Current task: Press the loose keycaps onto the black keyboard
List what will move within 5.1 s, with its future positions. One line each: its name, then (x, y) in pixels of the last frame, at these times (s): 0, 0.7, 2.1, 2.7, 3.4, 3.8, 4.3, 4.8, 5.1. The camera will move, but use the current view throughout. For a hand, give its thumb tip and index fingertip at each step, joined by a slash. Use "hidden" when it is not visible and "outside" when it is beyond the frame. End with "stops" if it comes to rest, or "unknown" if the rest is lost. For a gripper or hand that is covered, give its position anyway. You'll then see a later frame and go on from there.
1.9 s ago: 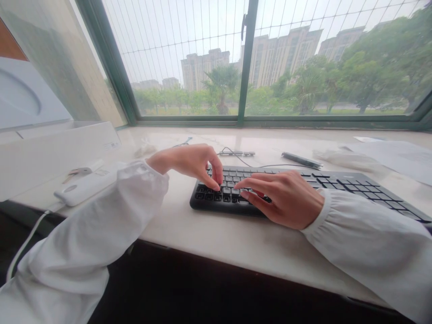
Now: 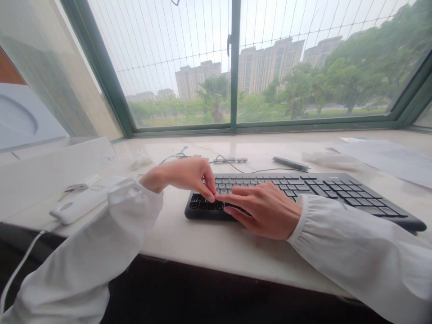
black keycap: hidden hidden hidden hidden hidden hidden (207, 146) (211, 192) (211, 193)
left hand: (214, 201)/(214, 197) (209, 199)/(201, 177) (208, 173)/(193, 173) (209, 163)/(194, 183) (194, 151)/(197, 152) (196, 154)/(196, 152) (204, 153)/(203, 151) (207, 197)/(211, 190) (207, 198)/(209, 191)
right hand: (229, 210)/(217, 201) (227, 206)/(214, 201) (225, 202)/(217, 194) (229, 224)/(214, 192) (243, 200)/(229, 185) (244, 199)/(230, 186) (244, 196)/(231, 185) (236, 202)/(223, 190) (232, 206)/(218, 194)

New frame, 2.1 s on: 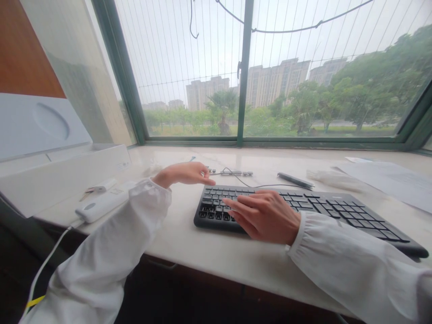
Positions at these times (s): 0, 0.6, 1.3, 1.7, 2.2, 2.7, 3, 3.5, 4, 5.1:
black keycap: hidden hidden hidden hidden (215, 159) (219, 203) stops
left hand: (217, 184)/(202, 183) (217, 175)/(202, 193) (203, 162)/(205, 163) (205, 165)/(204, 163) (213, 165)/(212, 163) (215, 207)/(218, 201) (216, 208)/(217, 201) (214, 208)/(218, 202) stops
right hand: (232, 213)/(225, 205) (235, 234)/(222, 203) (249, 213)/(236, 197) (250, 211)/(237, 198) (250, 209)/(238, 197) (242, 214)/(230, 202) (238, 218)/(226, 205) stops

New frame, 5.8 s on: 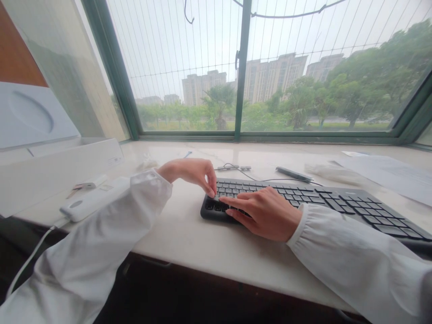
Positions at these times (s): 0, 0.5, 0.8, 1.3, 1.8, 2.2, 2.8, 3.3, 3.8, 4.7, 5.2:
black keycap: hidden hidden hidden hidden hidden hidden hidden hidden hidden (225, 188) (210, 204)
left hand: (214, 198)/(214, 194) (212, 202)/(208, 190) (210, 201)/(206, 183) (212, 201)/(210, 182) (214, 199)/(203, 179) (203, 162)/(201, 165) (191, 162)/(194, 164) (198, 163)/(200, 160) (197, 156)/(196, 156) (224, 196)/(226, 187) (208, 214)/(212, 204)
right hand: (231, 212)/(221, 201) (231, 211)/(220, 201) (231, 208)/(220, 201) (230, 207)/(223, 204) (230, 208)/(222, 204) (226, 214)/(219, 204) (229, 210)/(218, 195) (231, 210)/(221, 197) (234, 205)/(224, 193) (235, 201)/(225, 191) (234, 205)/(226, 194)

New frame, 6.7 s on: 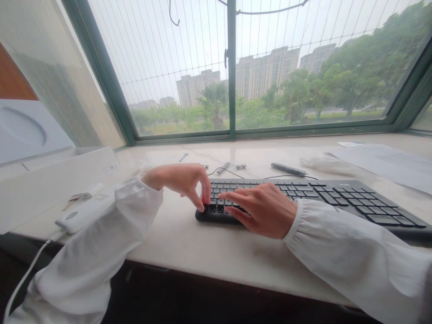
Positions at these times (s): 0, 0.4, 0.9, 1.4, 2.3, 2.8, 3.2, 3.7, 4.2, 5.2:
left hand: (203, 211)/(208, 206) (204, 211)/(208, 206) (203, 210)/(207, 206) (204, 211)/(207, 206) (204, 211)/(207, 207) (203, 210)/(205, 193) (203, 210)/(200, 186) (202, 210)/(200, 187) (206, 172)/(190, 163) (197, 167)/(197, 166)
right hand: (228, 208)/(220, 198) (228, 209)/(221, 200) (228, 209)/(220, 201) (228, 211)/(221, 203) (223, 221)/(212, 210) (222, 219)/(208, 210) (221, 216)/(208, 211) (219, 217)/(214, 215) (220, 211)/(208, 199) (220, 213)/(215, 206)

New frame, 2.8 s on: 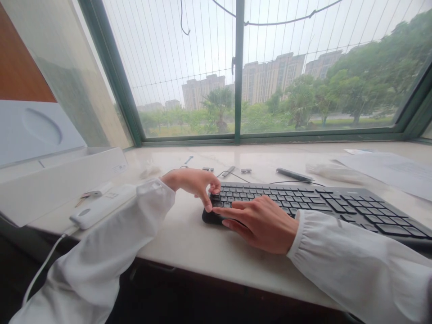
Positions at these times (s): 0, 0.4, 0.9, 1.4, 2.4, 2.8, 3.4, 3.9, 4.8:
black keycap: hidden hidden hidden hidden (202, 168) (215, 157) (235, 187) (227, 200) (219, 210)
left hand: (210, 212)/(212, 196) (209, 212)/(207, 188) (209, 212)/(207, 189) (213, 174)/(197, 166) (202, 170)/(202, 169) (215, 161)/(215, 156) (231, 189)/(238, 187) (225, 204)/(228, 200) (217, 215)/(219, 210)
right hand: (229, 221)/(215, 212) (228, 218)/(215, 213) (226, 220)/(220, 218) (227, 213)/(215, 201) (228, 216)/(222, 209) (237, 202)/(233, 199) (242, 187)/(241, 187) (240, 192)/(239, 191) (239, 195)/(241, 200)

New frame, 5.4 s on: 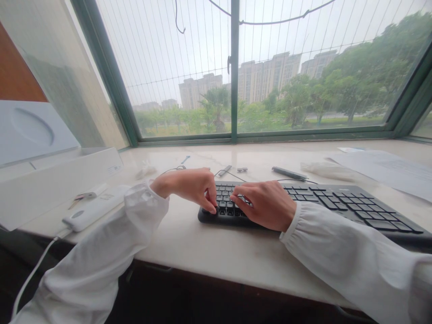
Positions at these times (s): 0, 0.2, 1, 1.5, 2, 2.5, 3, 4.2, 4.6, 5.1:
left hand: (215, 213)/(216, 210) (213, 210)/(212, 209) (213, 212)/(217, 208) (214, 214)/(217, 209) (215, 212)/(218, 207) (214, 214)/(210, 194) (216, 217)/(211, 193) (200, 167)/(203, 162) (205, 171)/(206, 165) (203, 165)/(204, 163)
right hand: (234, 196)/(239, 201) (233, 197)/(239, 202) (234, 198)/(240, 204) (234, 199)/(239, 204) (231, 206)/(229, 208) (228, 215)/(218, 217) (229, 216)/(222, 220) (226, 217)/(213, 209) (228, 215)/(218, 211) (230, 211)/(221, 209)

